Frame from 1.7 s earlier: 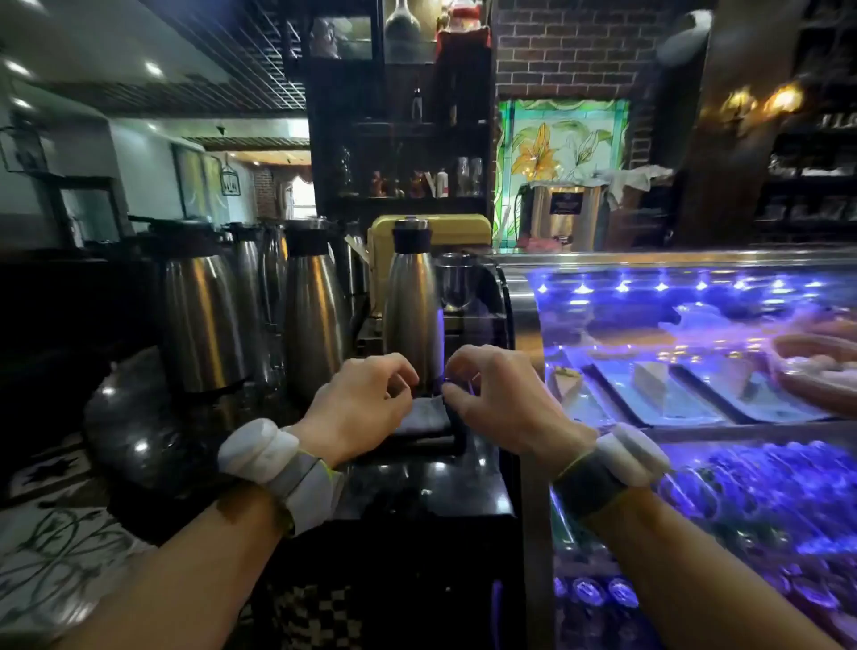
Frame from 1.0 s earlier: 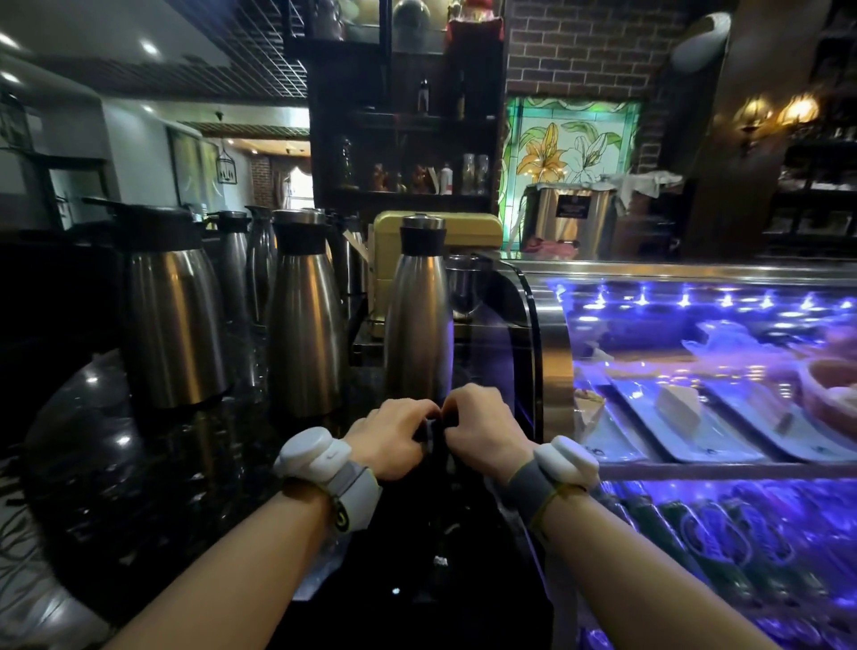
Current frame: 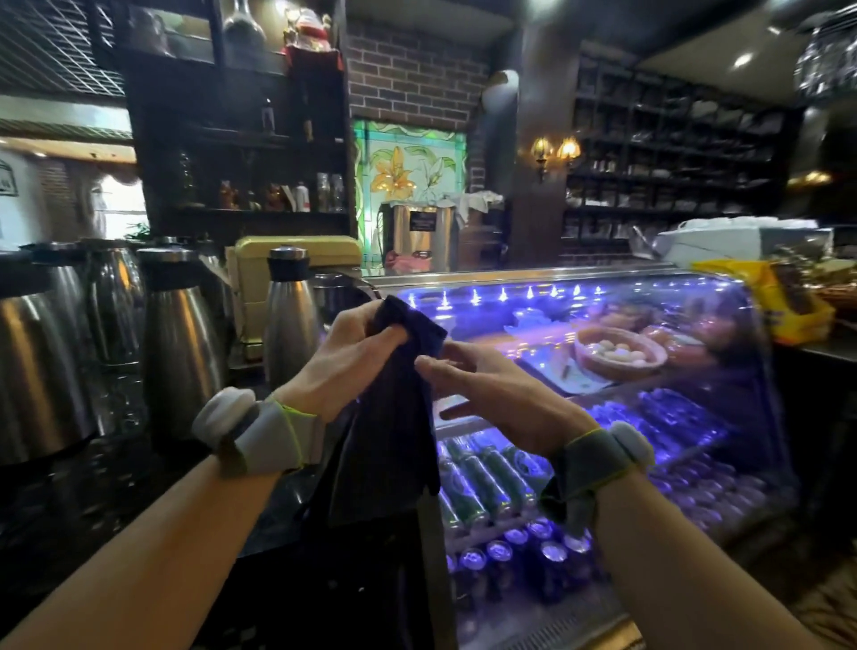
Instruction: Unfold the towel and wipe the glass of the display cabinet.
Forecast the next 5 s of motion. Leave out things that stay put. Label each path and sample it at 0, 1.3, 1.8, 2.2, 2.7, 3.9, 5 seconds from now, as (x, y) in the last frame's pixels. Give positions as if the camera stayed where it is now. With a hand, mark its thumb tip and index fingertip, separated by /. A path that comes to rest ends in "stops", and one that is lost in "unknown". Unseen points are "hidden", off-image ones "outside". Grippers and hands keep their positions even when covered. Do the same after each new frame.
dark gray and blue towel: (388, 422) (570, 421) (529, 360) (516, 365) (488, 351) (578, 336) (536, 394)
left hand: (410, 332)/(426, 336) (494, 366)/(477, 370) (487, 313)/(460, 286) (493, 345)/(459, 317) (466, 309)/(428, 293) (566, 295)/(532, 282) (504, 383)/(468, 350)
right hand: (416, 368)/(409, 364) (598, 363)/(611, 367) (538, 310)/(543, 293) (517, 344)/(520, 312) (481, 306)/(478, 284) (575, 293)/(573, 280) (530, 365)/(534, 328)

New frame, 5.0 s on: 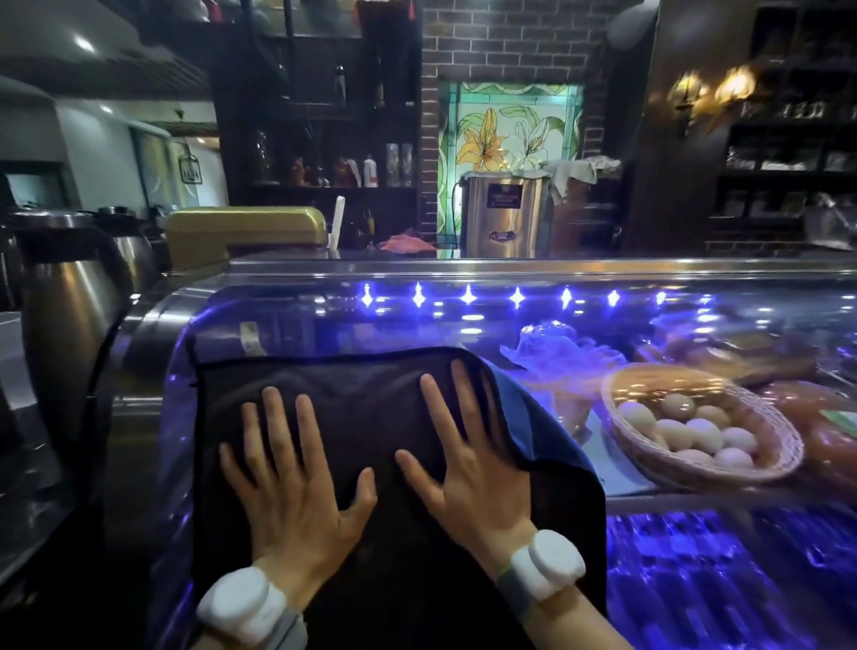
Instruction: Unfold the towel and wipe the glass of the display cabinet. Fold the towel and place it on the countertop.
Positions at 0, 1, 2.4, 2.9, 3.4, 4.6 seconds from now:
dark gray and blue towel: (395, 516) (599, 423) (344, 460) (325, 531) outside outside
left hand: (361, 472)/(296, 402) (578, 355)/(541, 304) (273, 404)/(238, 339) (244, 538)/(248, 491) outside outside
right hand: (402, 452)/(435, 378) (622, 344)/(646, 303) (454, 402)/(494, 339) (420, 503)/(411, 452) outside outside

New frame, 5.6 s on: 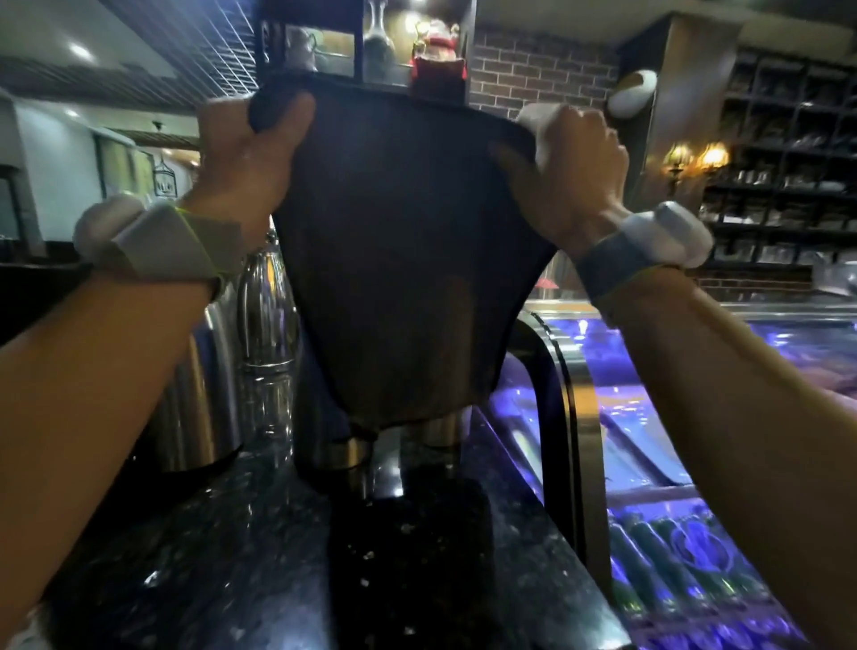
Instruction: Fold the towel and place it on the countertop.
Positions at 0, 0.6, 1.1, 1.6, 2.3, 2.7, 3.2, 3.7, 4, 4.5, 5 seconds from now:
dark gray and blue towel: (402, 248) (407, 607) outside outside (409, 578) (410, 563) (410, 552) (422, 548) (420, 550) (430, 543) (490, 554)
left hand: (308, 103)/(310, 124) (319, 587)/(335, 589) outside (296, 617)/(296, 615) (354, 520)/(356, 498) (366, 499)/(374, 490) (324, 493)/(303, 465) (327, 484)/(306, 462) (322, 477)/(306, 456) (429, 419)/(425, 421) (526, 481)/(498, 446)
right hand: (493, 133)/(519, 143) (514, 605)/(532, 582) outside outside (463, 509)/(482, 490) (471, 487)/(482, 470) (482, 485)/(488, 469) (238, 613)/(283, 563) (267, 562)/(292, 550) (447, 486)/(469, 525) (554, 578)/(569, 556)

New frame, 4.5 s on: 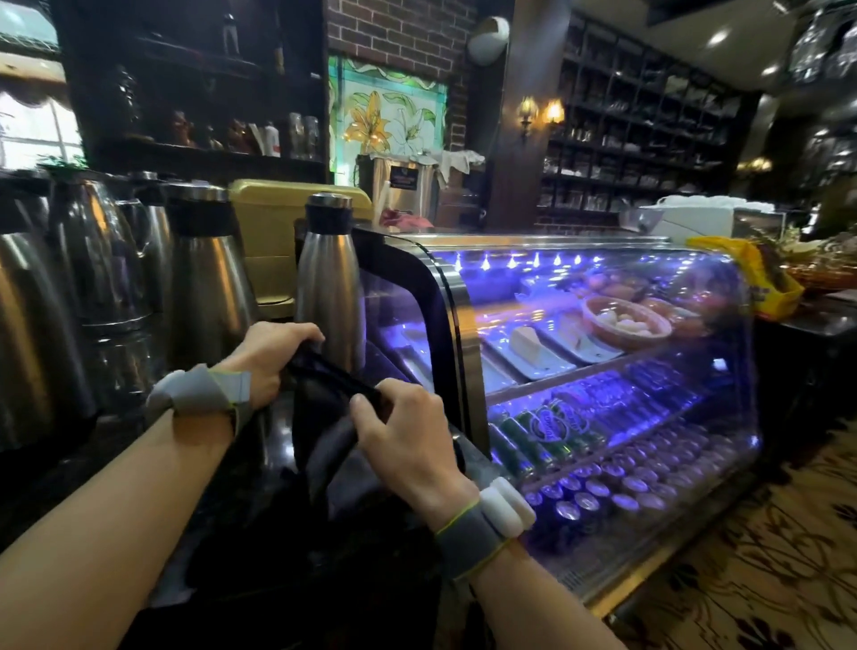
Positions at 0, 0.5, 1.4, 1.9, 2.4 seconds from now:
dark gray and blue towel: (341, 449) (395, 453) (336, 469) (347, 455) (352, 451)
left hand: (325, 344)/(322, 346) (419, 389)/(392, 367) (319, 524)/(309, 527) (339, 472)/(325, 432) (348, 457)/(320, 423)
right hand: (354, 393)/(377, 422) (449, 452)/(459, 434) (372, 495)/(394, 499) (345, 473)/(367, 420) (363, 458)/(377, 428)

